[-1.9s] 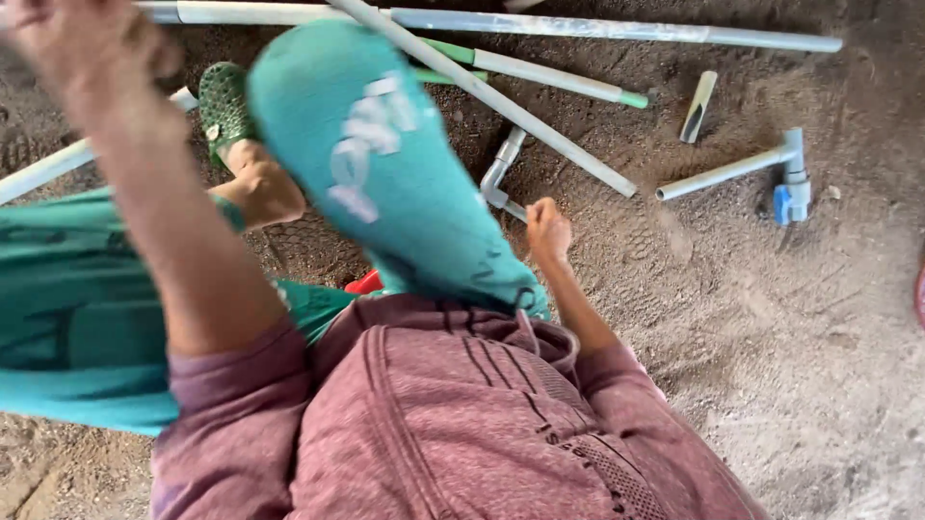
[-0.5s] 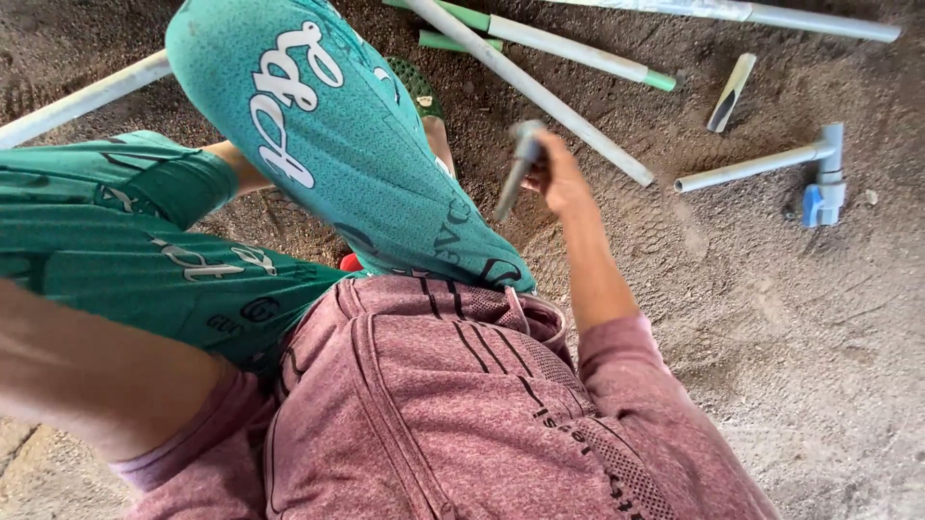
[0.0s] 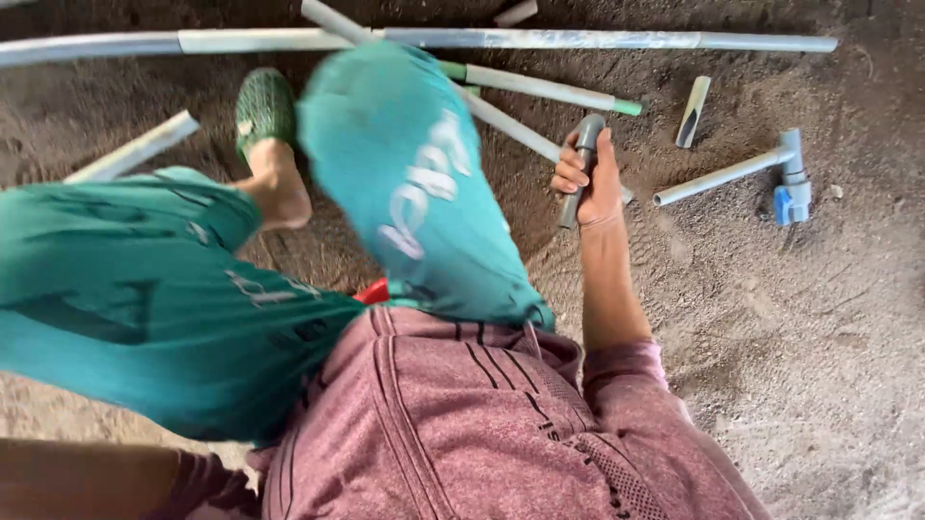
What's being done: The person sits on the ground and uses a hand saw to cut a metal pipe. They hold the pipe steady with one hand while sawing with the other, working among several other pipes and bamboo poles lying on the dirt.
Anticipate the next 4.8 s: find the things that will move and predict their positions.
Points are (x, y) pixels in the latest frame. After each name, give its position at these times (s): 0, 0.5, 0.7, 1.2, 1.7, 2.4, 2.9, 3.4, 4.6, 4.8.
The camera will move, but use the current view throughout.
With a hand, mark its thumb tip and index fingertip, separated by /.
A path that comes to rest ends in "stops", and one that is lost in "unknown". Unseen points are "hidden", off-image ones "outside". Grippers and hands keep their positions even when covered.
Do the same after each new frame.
hand saw with black handle: hidden (5, 180) (43, 107) outside outside outside outside outside outside outside
straight gray pipe: (477, 108) (477, 108) (477, 108) (477, 108) (459, 117) (465, 68) (451, 39) (439, 29) stops
gray L-shaped pipe elbow assembly: (585, 150) (545, 78) (531, 54) (506, 20) (488, 11) stops
right hand: (606, 129)/(570, 138) (533, 95)/(556, 81) (524, 72)/(542, 51) (515, 32)/outside (413, 98)/(427, 73) (424, 49)/(430, 18) (387, 4)/outside outside stops

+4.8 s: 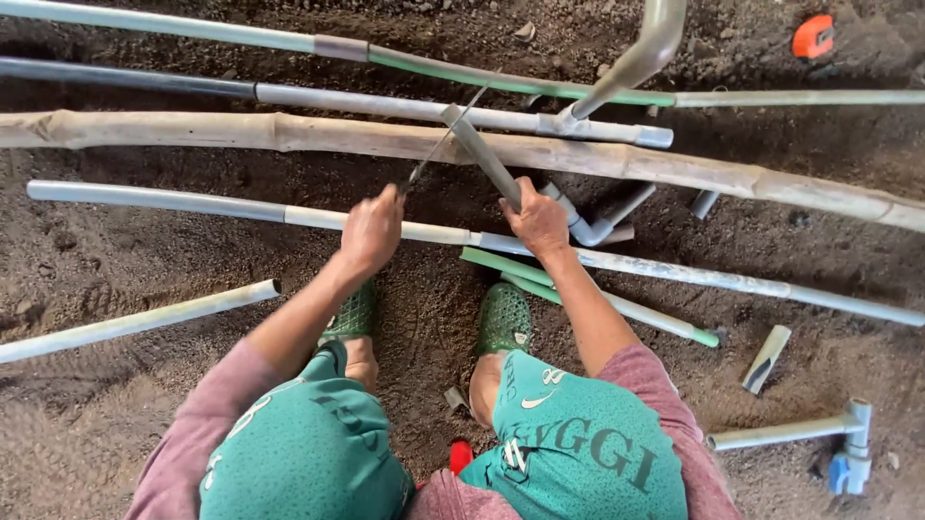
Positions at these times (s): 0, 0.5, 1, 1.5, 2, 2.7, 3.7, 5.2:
left hand: (403, 202)/(397, 210) (399, 211)/(394, 214) (401, 196)/(397, 206) (416, 186)/(407, 196) (406, 203)/(401, 216) (403, 193)/(395, 204) (400, 209)/(396, 215) (402, 194)/(396, 204)

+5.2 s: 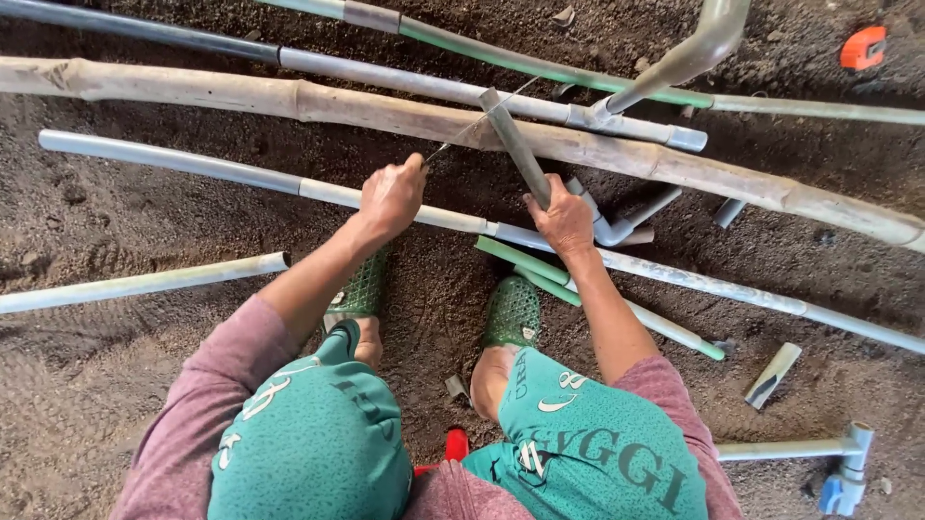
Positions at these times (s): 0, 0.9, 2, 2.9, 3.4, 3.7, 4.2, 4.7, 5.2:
hand saw with black handle: (477, 123) (480, 122) (456, 149) (466, 137) (468, 129) (467, 138) (478, 136) stops
left hand: (423, 175)/(417, 185) (428, 177)/(417, 187) (413, 202)/(408, 201) (421, 192)/(414, 200) (424, 183)/(418, 191) (420, 198)/(415, 205) (428, 189)/(423, 196) stops

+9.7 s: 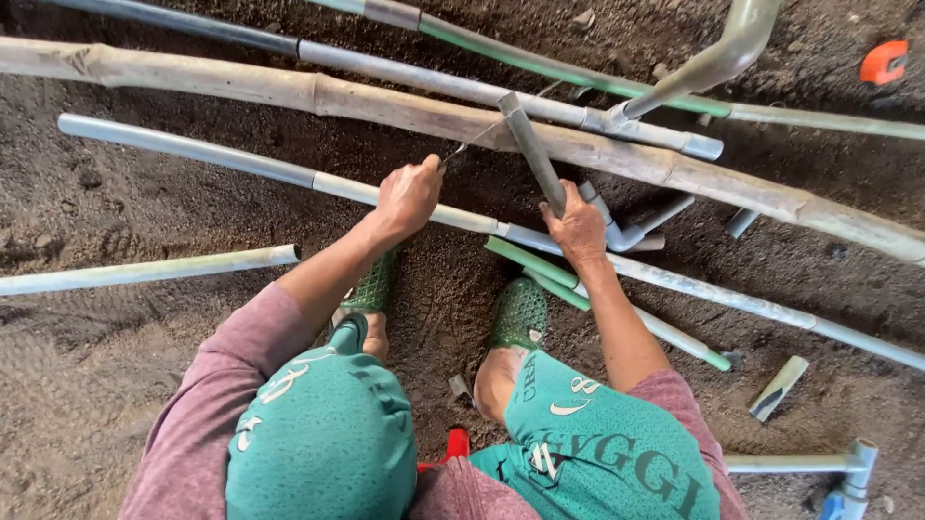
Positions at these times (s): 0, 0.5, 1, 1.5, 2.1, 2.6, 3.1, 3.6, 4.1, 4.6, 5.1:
left hand: (439, 177)/(431, 186) (441, 180)/(432, 188) (444, 183)/(433, 195) (439, 198)/(429, 207) (440, 179)/(432, 187) (444, 180)/(433, 188) (428, 198)/(427, 194) (430, 194)/(422, 206) (436, 187)/(426, 197) (437, 181)/(427, 186) (438, 176)/(426, 181)

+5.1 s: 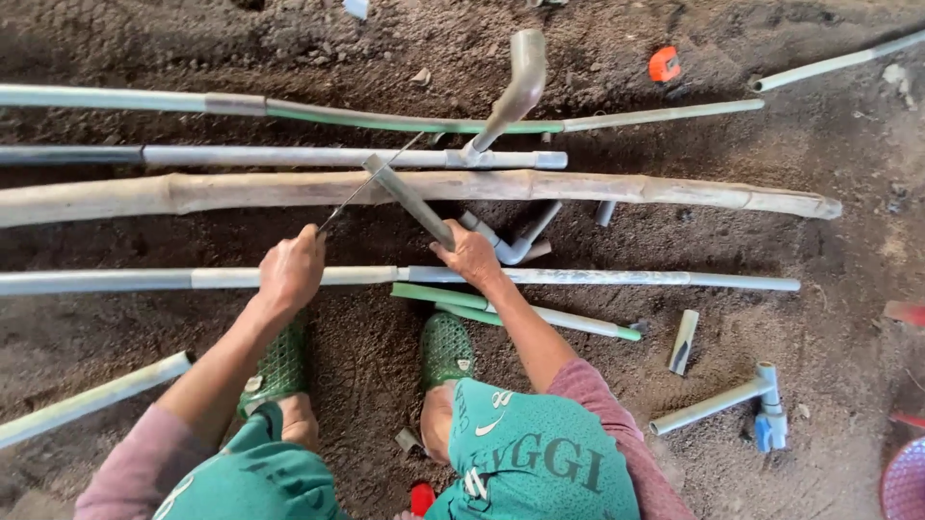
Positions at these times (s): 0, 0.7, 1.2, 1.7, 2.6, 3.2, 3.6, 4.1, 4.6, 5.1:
hand saw with black handle: (366, 183) (359, 209) (366, 198) (367, 202) (366, 195) (372, 186) (373, 186) (374, 189) (368, 194) (371, 197)
left hand: (325, 243)/(315, 250) (322, 272)/(320, 283) (332, 260)/(326, 274) (333, 262)/(328, 274) (331, 256)/(331, 272) (334, 249)/(329, 260) (333, 248)/(329, 260) (343, 249)/(336, 258) (336, 262)/(330, 271) (338, 259)/(335, 272)

